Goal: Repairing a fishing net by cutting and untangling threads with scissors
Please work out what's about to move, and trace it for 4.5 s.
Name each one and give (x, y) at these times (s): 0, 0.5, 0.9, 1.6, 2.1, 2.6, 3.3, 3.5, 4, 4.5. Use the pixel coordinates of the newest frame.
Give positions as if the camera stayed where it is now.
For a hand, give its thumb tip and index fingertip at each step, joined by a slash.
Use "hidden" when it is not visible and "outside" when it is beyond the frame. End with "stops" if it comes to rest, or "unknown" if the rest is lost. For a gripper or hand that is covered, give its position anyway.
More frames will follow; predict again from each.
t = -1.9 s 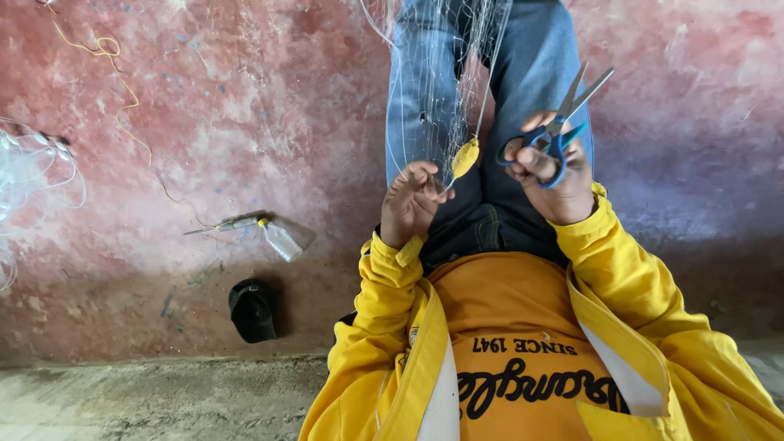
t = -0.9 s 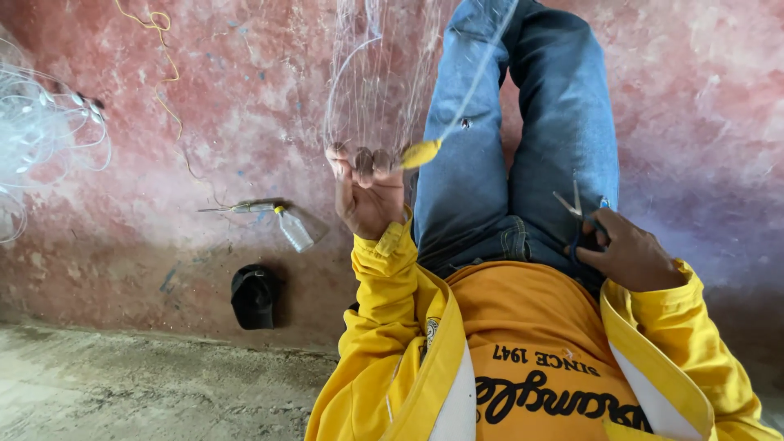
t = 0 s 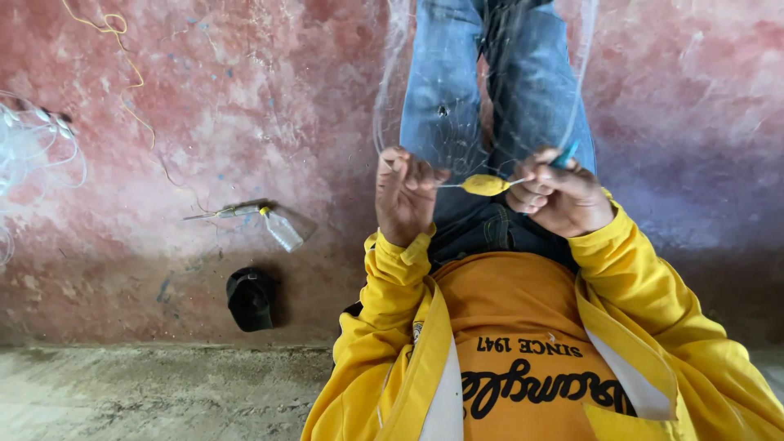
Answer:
clear fishing net with yellow floats: (480, 110) (492, 105) (495, 102) (499, 108) (500, 104) (493, 102) (510, 116) (519, 116) (540, 108) (533, 111)
teal netting needle: (560, 160) (636, 170) (640, 172) (641, 174) (644, 176) (653, 177) (656, 176) (667, 172) (675, 174) (685, 181)
left hand: (398, 163)/(402, 155) (343, 161)/(339, 152) (336, 159)/(332, 150) (345, 157)/(343, 145) (349, 159)/(348, 147) (353, 172)/(352, 165) (365, 187)/(370, 187) (382, 180)/(386, 191) (391, 179)/(391, 190) (383, 191)/(388, 184)
right hand: (543, 175)/(538, 156) (649, 164)/(642, 168) (652, 165)/(649, 158) (658, 162)/(649, 167) (661, 163)/(649, 169) (668, 162)/(657, 168) (682, 155)/(676, 163) (695, 152)/(684, 157) (704, 154)/(696, 158) (718, 160)/(706, 168)

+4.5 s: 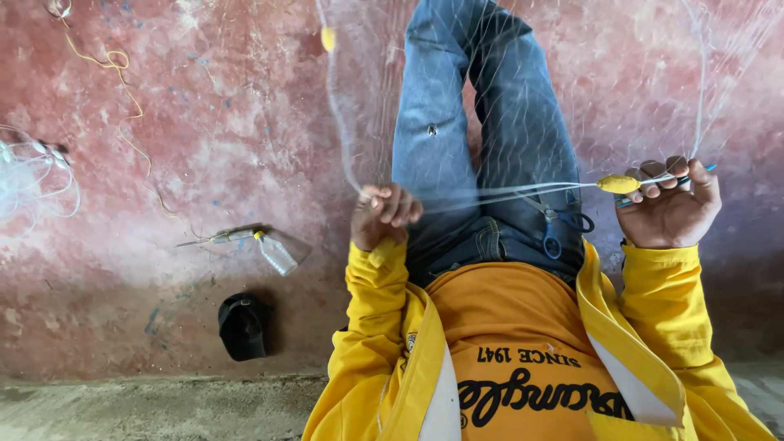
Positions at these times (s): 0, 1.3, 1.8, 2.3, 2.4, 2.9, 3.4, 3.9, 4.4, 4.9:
clear fishing net with yellow floats: (521, 123) (473, 108) (474, 106) (363, 99) (362, 99) (412, 132) (465, 73) (447, 78) (446, 75) (471, 63)
teal netting needle: (668, 185) (652, 179) (556, 168) (632, 102) (597, 102) (562, 67) (649, 118) (640, 133) (641, 141) (616, 159)
left hand: (379, 202)/(384, 195) (276, 184)/(287, 168) (404, 221)/(416, 181) (312, 258)/(333, 244) (310, 274)/(333, 257) (278, 321)/(285, 307) (263, 233)/(270, 219) (237, 203)/(242, 194) (213, 181)/(218, 176) (245, 168)/(246, 146)
right hand: (697, 165)/(686, 173) (662, 162)/(654, 176) (535, 173)/(518, 172) (656, 65)/(644, 76) (607, 71)/(596, 78) (576, 29)/(569, 40) (687, 87)/(682, 97) (673, 102)/(668, 103) (674, 117)/(670, 112) (641, 136)/(646, 124)

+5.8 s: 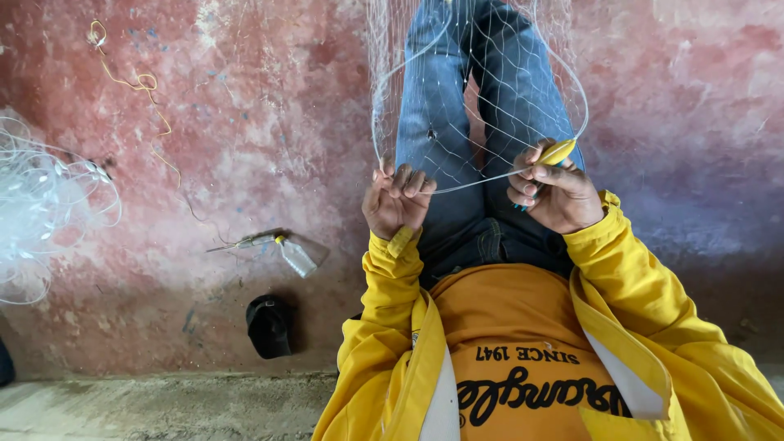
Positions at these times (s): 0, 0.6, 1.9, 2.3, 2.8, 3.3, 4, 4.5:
blue-handled scissors: hidden hidden (556, 213) (557, 211) (556, 209) (566, 212) (573, 243) (575, 232)
clear fishing net with yellow floats: (475, 110) (464, 111) (350, 128) (308, 122) (329, 120) (358, 122) (280, 140) (284, 144)
left hand: (376, 174)/(384, 172) (389, 155)/(395, 157) (322, 202)/(316, 197) (271, 219)/(265, 224) (285, 196)/(286, 191) (333, 179)/(361, 119) (283, 181)/(275, 166) (268, 192)/(270, 180)
right hand: (536, 172)/(534, 158) (516, 201)/(511, 188) (552, 224)/(561, 198) (566, 234)/(559, 198) (563, 240)/(563, 199) (580, 241)/(579, 200) (591, 265)/(568, 235) (588, 263)/(570, 227)

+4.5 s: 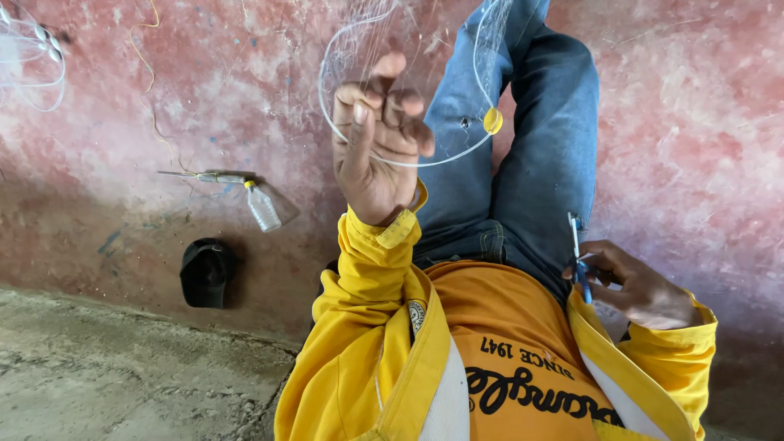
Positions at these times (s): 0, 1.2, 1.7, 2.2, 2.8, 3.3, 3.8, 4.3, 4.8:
blue-handled scissors: (579, 265) (531, 188) (538, 183) (546, 179) (545, 181) (552, 177) (569, 197) (547, 198) (558, 192)
clear fishing net with yellow floats: (410, 67) (478, 106) (489, 103) (492, 102) (495, 103) (491, 105) (489, 104) (478, 98) (475, 100)
teal netting needle: hidden (570, 207) (574, 205) (581, 203) (580, 207) (584, 207) (604, 216) (592, 225) (605, 221)
left hand: (363, 113)/(374, 101) (453, 175)/(448, 172) (460, 177)/(457, 171) (463, 178)/(462, 178) (465, 181)/(467, 178) (465, 178)/(469, 176) (486, 186)/(461, 184) (499, 183)/(453, 186) (502, 188)/(456, 189)
right hand: (584, 295)/(574, 259) (535, 200)/(533, 168) (543, 188)/(541, 159) (550, 181)/(550, 154) (548, 181)/(548, 160) (559, 178)/(557, 157) (551, 207)/(567, 178) (555, 224)/(553, 186) (571, 213)/(566, 177)

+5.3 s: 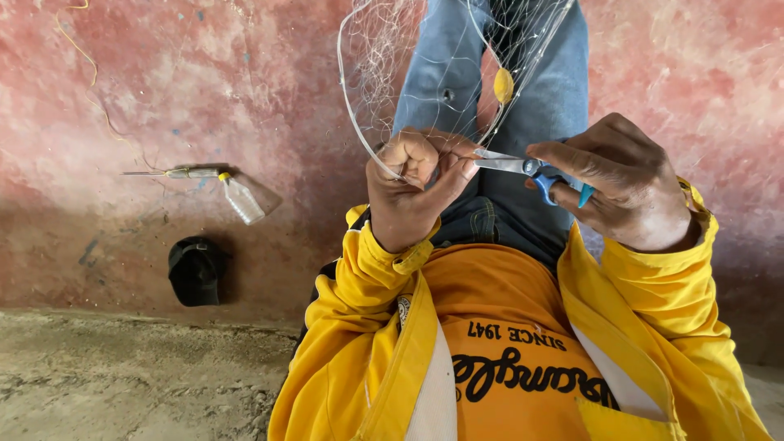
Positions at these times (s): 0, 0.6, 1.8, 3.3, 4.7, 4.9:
blue-handled scissors: (530, 168) (530, 170) (508, 214) (519, 191) (524, 178) (525, 176)
clear fishing net with yellow floats: (431, 80) (430, 84) (441, 83) (430, 81) (445, 89) (446, 89)
teal netting needle: (586, 195) (581, 196) (546, 217) (565, 210) (569, 202) (570, 200)
left hand: (468, 172)/(421, 181) (467, 170)/(421, 180) (439, 162)/(405, 156) (443, 164)/(410, 158) (462, 172)/(423, 169) (466, 171)/(425, 168)
right hand: (550, 192)/(538, 153) (547, 189)/(533, 155) (507, 253)/(494, 200) (525, 224)/(517, 176) (540, 202)/(525, 166) (539, 199)/(527, 164)

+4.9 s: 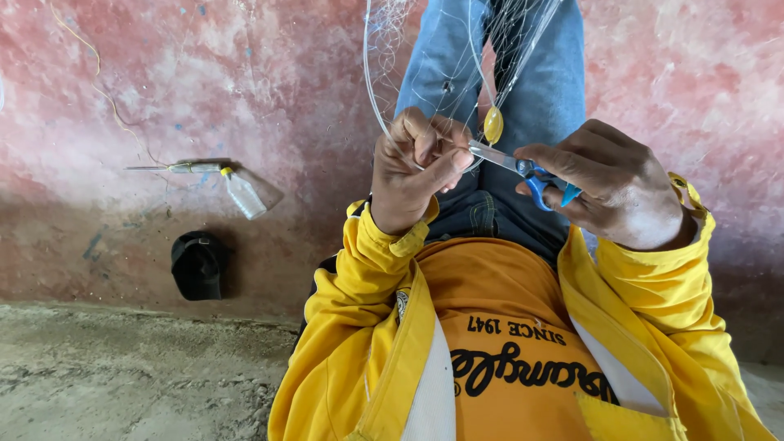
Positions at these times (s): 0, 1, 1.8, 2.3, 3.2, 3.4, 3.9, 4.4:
blue-handled scissors: (524, 169) (526, 177) (527, 191) (527, 184) (536, 184) (532, 182) (531, 175) (530, 175)
clear fishing net with yellow floats: (443, 80) (451, 82) (450, 84) (447, 84) (450, 86) (454, 81) (470, 82) (472, 86)
left hand: (463, 163)/(422, 160) (466, 166)/(429, 163) (469, 163)/(428, 160) (466, 158)/(423, 160) (459, 154)/(425, 145) (469, 157)/(428, 146) (482, 170)/(435, 158) (482, 171)/(439, 163)
right hand: (539, 193)/(526, 157) (545, 198)/(526, 165) (530, 227)/(510, 185) (528, 222)/(516, 174) (534, 228)/(526, 169) (535, 217)/(531, 174) (549, 200)/(533, 166) (542, 197)/(532, 163)

